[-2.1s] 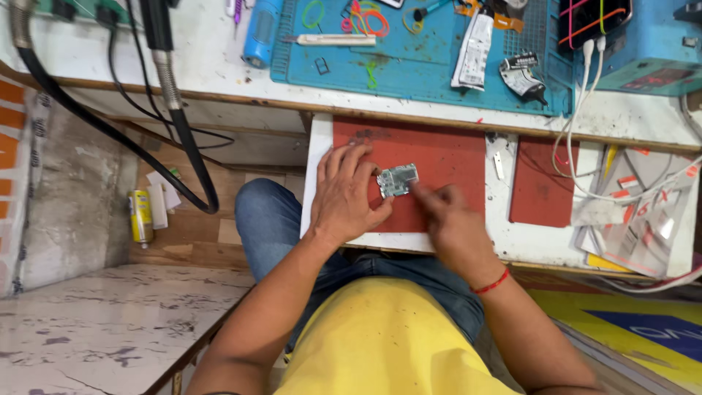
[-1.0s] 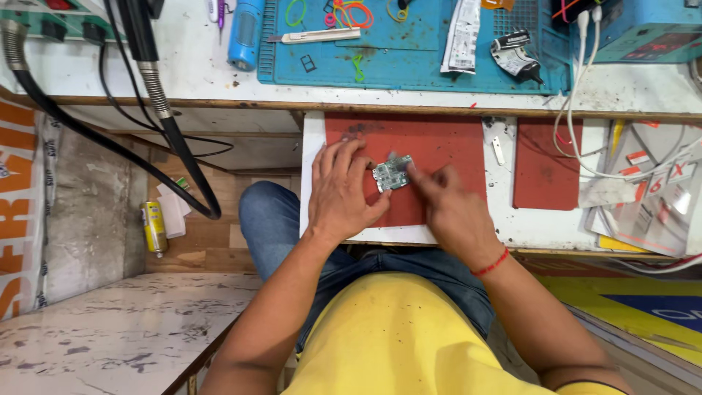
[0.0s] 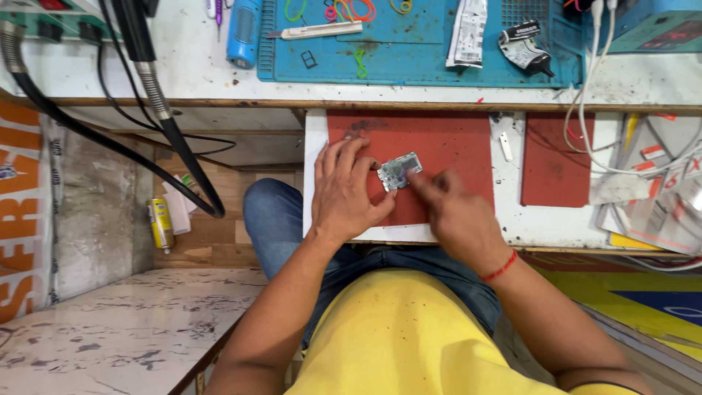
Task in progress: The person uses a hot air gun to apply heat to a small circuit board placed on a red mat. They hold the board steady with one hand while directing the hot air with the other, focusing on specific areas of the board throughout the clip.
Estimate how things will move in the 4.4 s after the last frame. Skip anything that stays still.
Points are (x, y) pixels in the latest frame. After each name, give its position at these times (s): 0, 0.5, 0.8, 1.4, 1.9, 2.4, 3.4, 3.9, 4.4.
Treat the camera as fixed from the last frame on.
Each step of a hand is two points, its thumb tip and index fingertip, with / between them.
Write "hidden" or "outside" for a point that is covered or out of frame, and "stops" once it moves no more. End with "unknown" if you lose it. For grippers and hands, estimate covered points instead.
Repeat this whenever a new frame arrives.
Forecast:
purple and teal toothbrush: (407, 173) (406, 182) (402, 187) (421, 160) (413, 178) (409, 174) (422, 168) (421, 172) (411, 168)
left hand: (393, 194)/(375, 165) (394, 193)/(377, 166) (395, 193)/(376, 166) (394, 193)/(379, 166) (397, 190)/(380, 158) (399, 189)/(381, 159) (401, 186)/(387, 157) stops
right hand: (438, 205)/(411, 173) (441, 206)/(413, 178) (435, 210)/(408, 181) (449, 195)/(430, 162) (452, 214)/(417, 179) (443, 208)/(411, 173) (445, 200)/(424, 161) (447, 208)/(426, 170) (439, 210)/(420, 172)

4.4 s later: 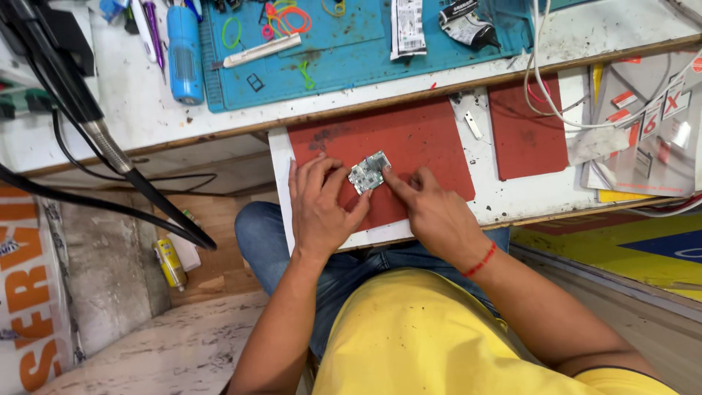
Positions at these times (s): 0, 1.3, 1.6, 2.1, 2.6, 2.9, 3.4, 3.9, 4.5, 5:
small green circuit board: (370, 172) (357, 172) (358, 173) (354, 177) (345, 182) (344, 185) (341, 187) (345, 186) (343, 188) (337, 234)
purple and teal toothbrush: (382, 169) (385, 166) (387, 172) (378, 168) (390, 161) (375, 177) (380, 175) (379, 173) (377, 176) (467, 140)
left hand: (370, 191)/(352, 166) (369, 191)/(349, 166) (371, 192)/(350, 167) (370, 192)/(350, 168) (367, 193)/(347, 167) (369, 195)/(347, 166) (367, 193)/(346, 167) (367, 193)/(346, 168) (369, 194)/(347, 170) (326, 177)/(286, 147)
right hand: (418, 205)/(392, 172) (426, 200)/(392, 167) (428, 205)/(392, 172) (420, 200)/(389, 171) (423, 194)/(394, 163) (414, 203)/(376, 173) (417, 200)/(381, 172) (416, 198)/(382, 173) (408, 198)/(376, 173) (467, 152)/(470, 126)

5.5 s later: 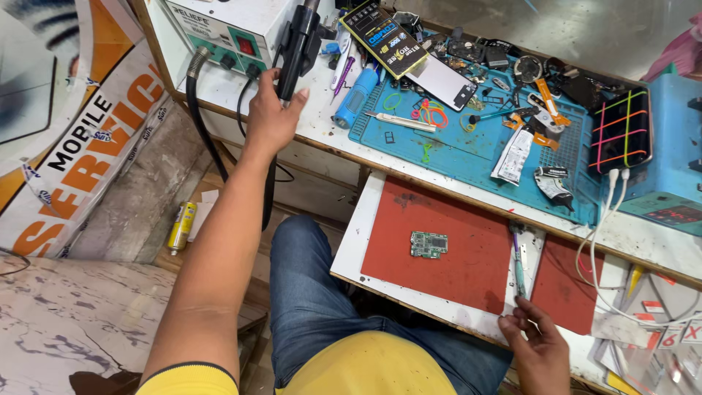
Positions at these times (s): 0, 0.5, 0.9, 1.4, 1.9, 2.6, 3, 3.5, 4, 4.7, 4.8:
small green circuit board: (429, 245) (429, 245) (429, 245) (429, 245) (429, 245) (417, 230) (427, 224) (420, 223) (412, 229) (416, 236) (414, 236)
purple and teal toothbrush: (519, 271) (494, 286) (520, 268) (508, 275) stops
black hot air gun with hose: (294, 55) (296, 48) (377, 151) (437, 248) (365, 254) (353, 231) (356, 221) (361, 235) (339, 230) (346, 234) (351, 243)
left hand: (306, 86)/(281, 69) (294, 68)/(282, 60) (345, 164)/(333, 144) (406, 283)/(392, 267) (388, 251)/(403, 253) (371, 223)/(380, 223) (377, 211)/(384, 210) (382, 227)/(386, 223) (365, 224)/(371, 221) (368, 226)/(374, 223) (372, 232)/(378, 227)
right hand: (506, 318)/(517, 297) (500, 318)/(517, 304) (513, 283)/(538, 272) (431, 265)/(460, 245) (482, 251)/(437, 236) (430, 255)/(417, 227) (428, 254)/(418, 228) (421, 253)/(414, 229) stops

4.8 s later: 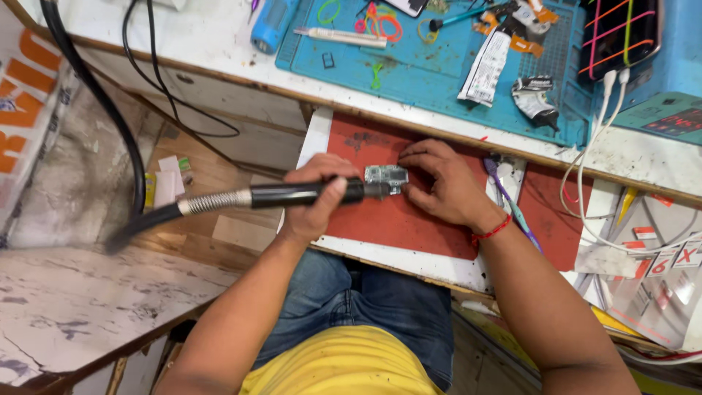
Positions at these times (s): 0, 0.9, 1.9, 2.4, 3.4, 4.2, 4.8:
small green circuit board: (386, 179) (372, 149) (384, 133) (382, 136) (402, 143) (402, 138) (394, 130)
black hot air gun with hose: (313, 193) (316, 185) (316, 184) (308, 182) (301, 175) (307, 175) (311, 181)
left hand: (342, 176)/(350, 168) (349, 162)/(356, 154) (349, 167)/(351, 157) (343, 164)/(347, 158) (336, 163)/(341, 157) (341, 157)/(346, 152) (344, 170)/(348, 160)

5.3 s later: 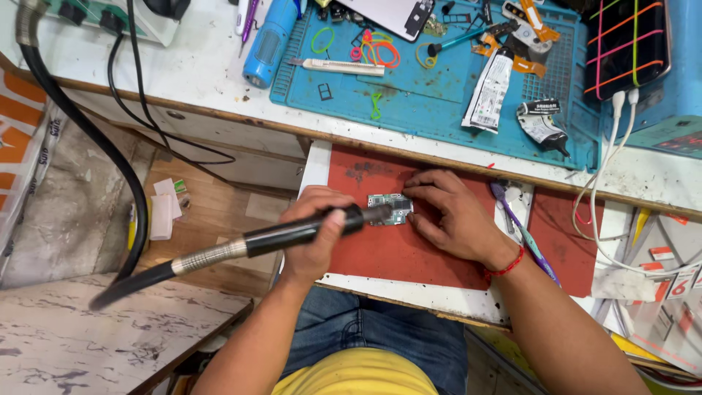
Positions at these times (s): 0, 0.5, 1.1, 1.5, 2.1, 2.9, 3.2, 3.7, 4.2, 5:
black hot air gun with hose: (309, 229) (318, 228) (308, 226) (310, 231) (308, 242) (306, 241) (316, 243) (315, 237) (307, 232) (321, 246)
left hand: (342, 216)/(347, 205) (347, 218)/(351, 207) (343, 211)/(347, 201) (346, 217)/(350, 205) (337, 228)/(341, 215) (334, 221)/(337, 206) (348, 231)/(349, 214) (351, 230)/(348, 213) (341, 220)/(339, 204) (352, 232)/(351, 215)

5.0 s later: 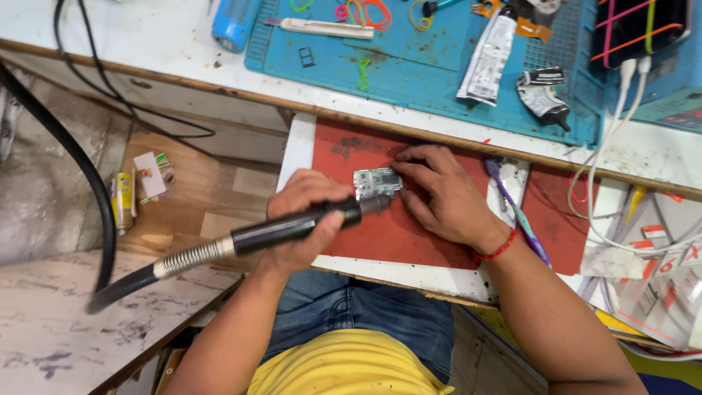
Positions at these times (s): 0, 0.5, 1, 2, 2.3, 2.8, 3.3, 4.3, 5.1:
black hot air gun with hose: (304, 224) (297, 223) (297, 223) (297, 219) (285, 212) (293, 213) (287, 214) (302, 224) (295, 214)
left hand: (337, 210)/(336, 191) (333, 206)/(330, 186) (332, 210)/(331, 189) (334, 207)/(332, 189) (326, 197)/(325, 183) (334, 202)/(331, 184) (329, 200)/(327, 183) (338, 212)/(337, 193) (333, 203)/(333, 185)

